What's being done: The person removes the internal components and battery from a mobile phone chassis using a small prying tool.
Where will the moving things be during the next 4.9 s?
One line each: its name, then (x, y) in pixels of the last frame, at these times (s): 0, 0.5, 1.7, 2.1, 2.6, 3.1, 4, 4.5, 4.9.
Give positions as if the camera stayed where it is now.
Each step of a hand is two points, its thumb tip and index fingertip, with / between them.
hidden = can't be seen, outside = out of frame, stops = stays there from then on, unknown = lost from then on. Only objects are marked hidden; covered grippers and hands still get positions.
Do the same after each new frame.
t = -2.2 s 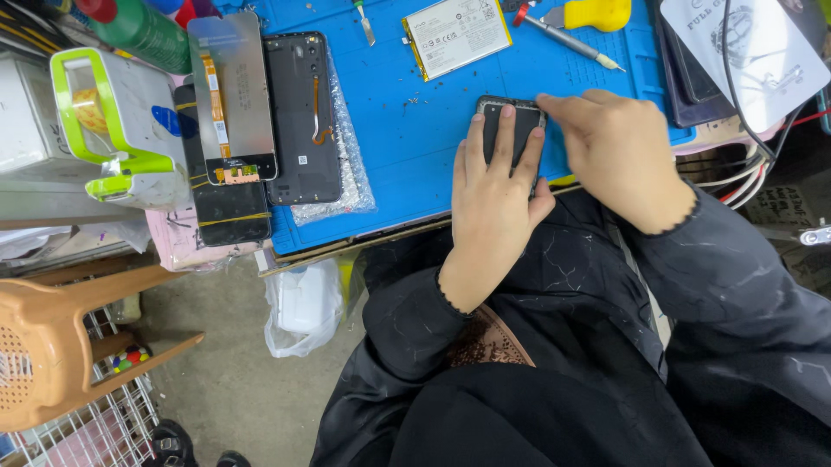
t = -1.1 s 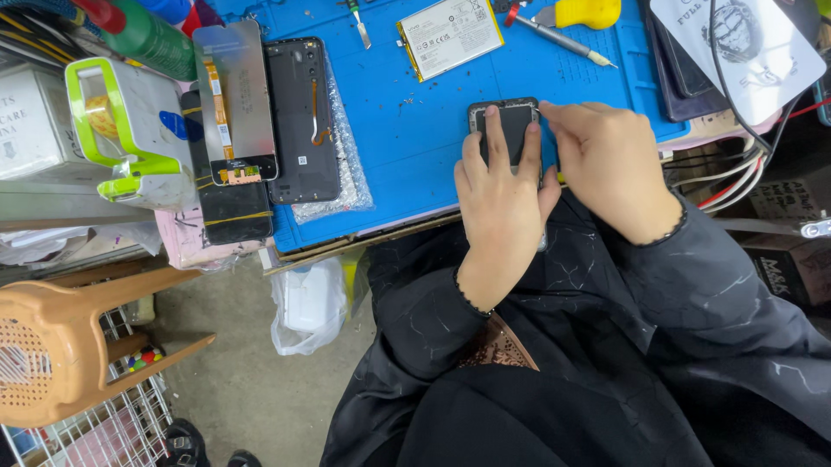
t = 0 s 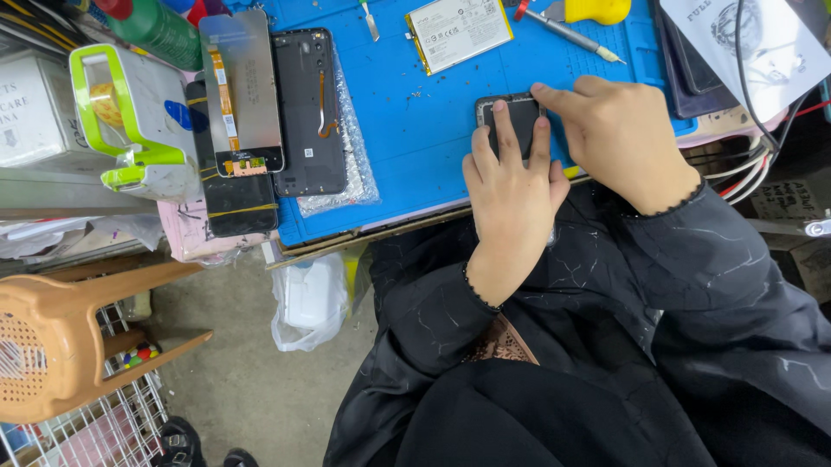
thin white stick tool: hidden hidden (548, 110) (515, 113) (478, 116) (477, 116) (476, 99) stops
left hand: (551, 164)/(541, 119) (519, 205)/(538, 141) (561, 205)/(556, 134) (507, 183)/(503, 138) (508, 182)/(506, 139) (508, 185)/(506, 142) (514, 179)/(506, 135) stops
right hand: (564, 112)/(537, 87) (599, 85)/(600, 63) (565, 113)/(548, 96) (495, 115)/(478, 103) (495, 120)/(477, 109) (496, 120)/(477, 109) (493, 98)/(476, 90) stops

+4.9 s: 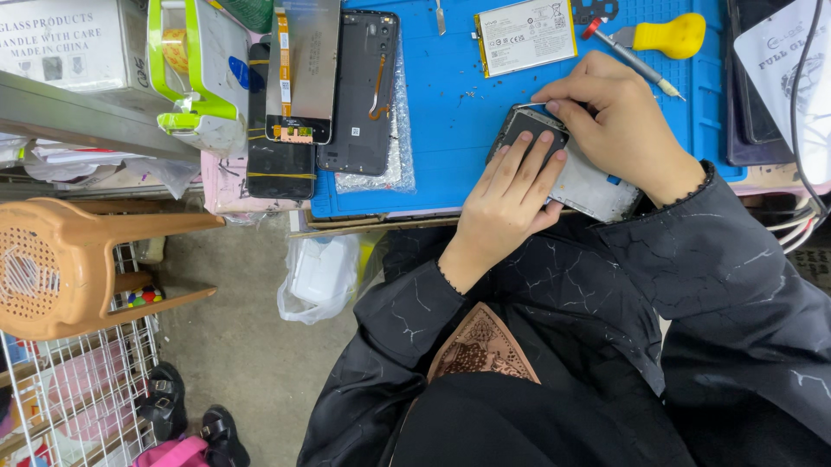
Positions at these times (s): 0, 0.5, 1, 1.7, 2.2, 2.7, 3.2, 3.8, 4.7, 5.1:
phone chassis with silver plate and black edges: (566, 163) (569, 164) (570, 163) (571, 163) (573, 172) (538, 183) (526, 188) stops
thin white stick tool: (539, 105) (538, 105) (532, 105) (525, 105) (525, 109) (536, 110) (520, 112) stops
left hand: (556, 194)/(561, 149) (558, 196)/(562, 150) (557, 196)/(564, 153) (557, 197)/(565, 154) (551, 205)/(562, 160) (510, 222)/(539, 171) (499, 227)/(530, 175) stops
right hand: (553, 108)/(538, 99) (555, 105)/(543, 107) (560, 99)/(546, 107) (558, 95)/(543, 103) (564, 106)/(535, 101) (553, 117)/(527, 105) (545, 113)/(530, 105) (537, 119)/(529, 107) (547, 111)/(529, 103) (545, 113)/(529, 104)

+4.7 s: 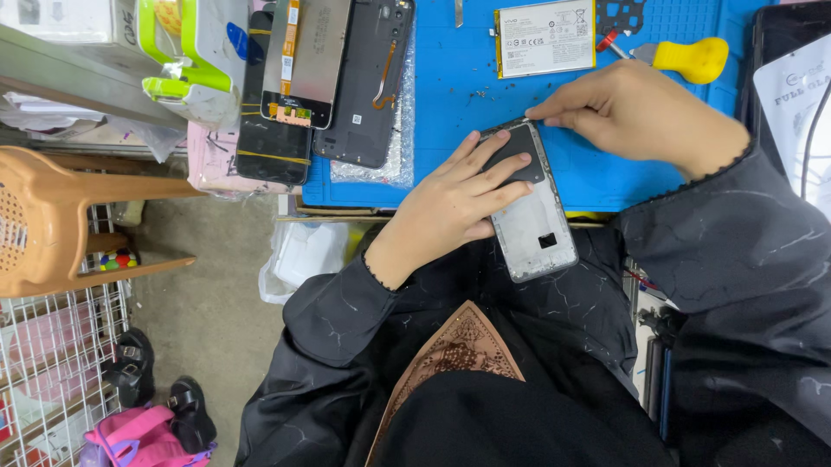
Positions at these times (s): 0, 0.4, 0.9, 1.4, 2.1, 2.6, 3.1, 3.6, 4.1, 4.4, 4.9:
thin white stick tool: (534, 121) (534, 124) hidden hidden hidden hidden hidden hidden (536, 126) (560, 108) (553, 135)
left hand: (494, 234)/(529, 187) (497, 232)/(529, 186) (493, 231)/(530, 188) (496, 234)/(531, 190) (489, 234)/(528, 188) (491, 232)/(529, 186) (499, 237)/(529, 191) (495, 236)/(527, 190) (497, 230)/(526, 188) (474, 226)/(519, 193) (493, 203)/(543, 175)
right hand: (557, 123)/(539, 113) (555, 124)/(540, 113) (539, 132)/(535, 123) (544, 128)/(524, 112) (553, 122)/(520, 110) (549, 129)/(520, 114) (544, 124)/(527, 111) (548, 137)/(516, 119) (540, 134)/(522, 113) (569, 123)/(549, 96) (561, 147)/(547, 123)

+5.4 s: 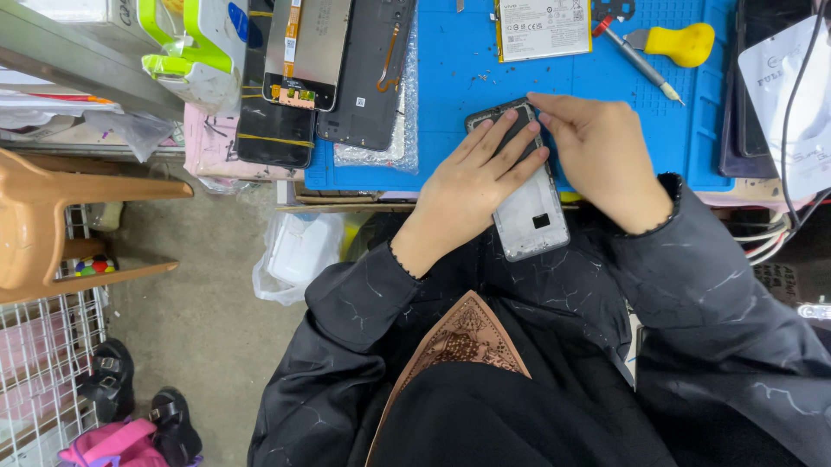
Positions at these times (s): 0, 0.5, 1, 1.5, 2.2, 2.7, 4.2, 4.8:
right hand: (547, 113)/(535, 94) (548, 119)/(537, 101) (548, 119)/(535, 101) (549, 122)/(539, 102) (561, 136)/(533, 94) (566, 119)/(550, 96) (554, 121)/(531, 95) (545, 115)/(543, 95)

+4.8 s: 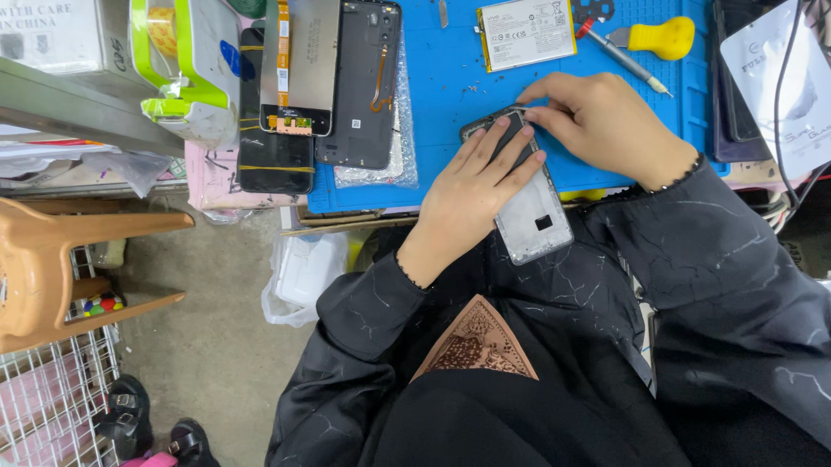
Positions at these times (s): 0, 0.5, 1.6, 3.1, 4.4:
left hand: (499, 185)/(540, 151) (519, 182)/(533, 140) (517, 179)/(536, 144) (512, 185)/(540, 146) (518, 187)/(542, 144)
right hand: (535, 117)/(532, 97) (539, 126)/(541, 119) (536, 112)/(530, 105) (530, 110)/(521, 101) (549, 133)/(519, 103)

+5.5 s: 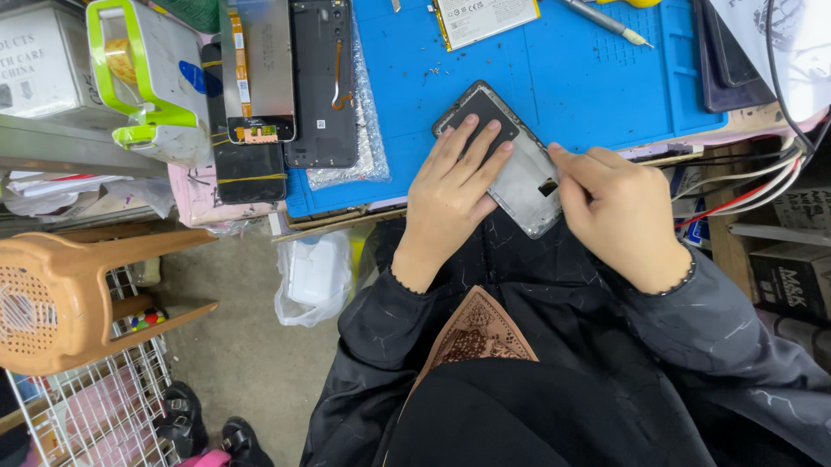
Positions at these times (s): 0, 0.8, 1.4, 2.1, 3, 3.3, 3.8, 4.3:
right hand: (562, 167)/(550, 149) (564, 186)/(547, 152) (553, 169)/(533, 139) (559, 178)/(537, 144) (567, 187)/(543, 150) (564, 186)/(540, 147) (564, 180)/(539, 144) (550, 162)/(525, 127)

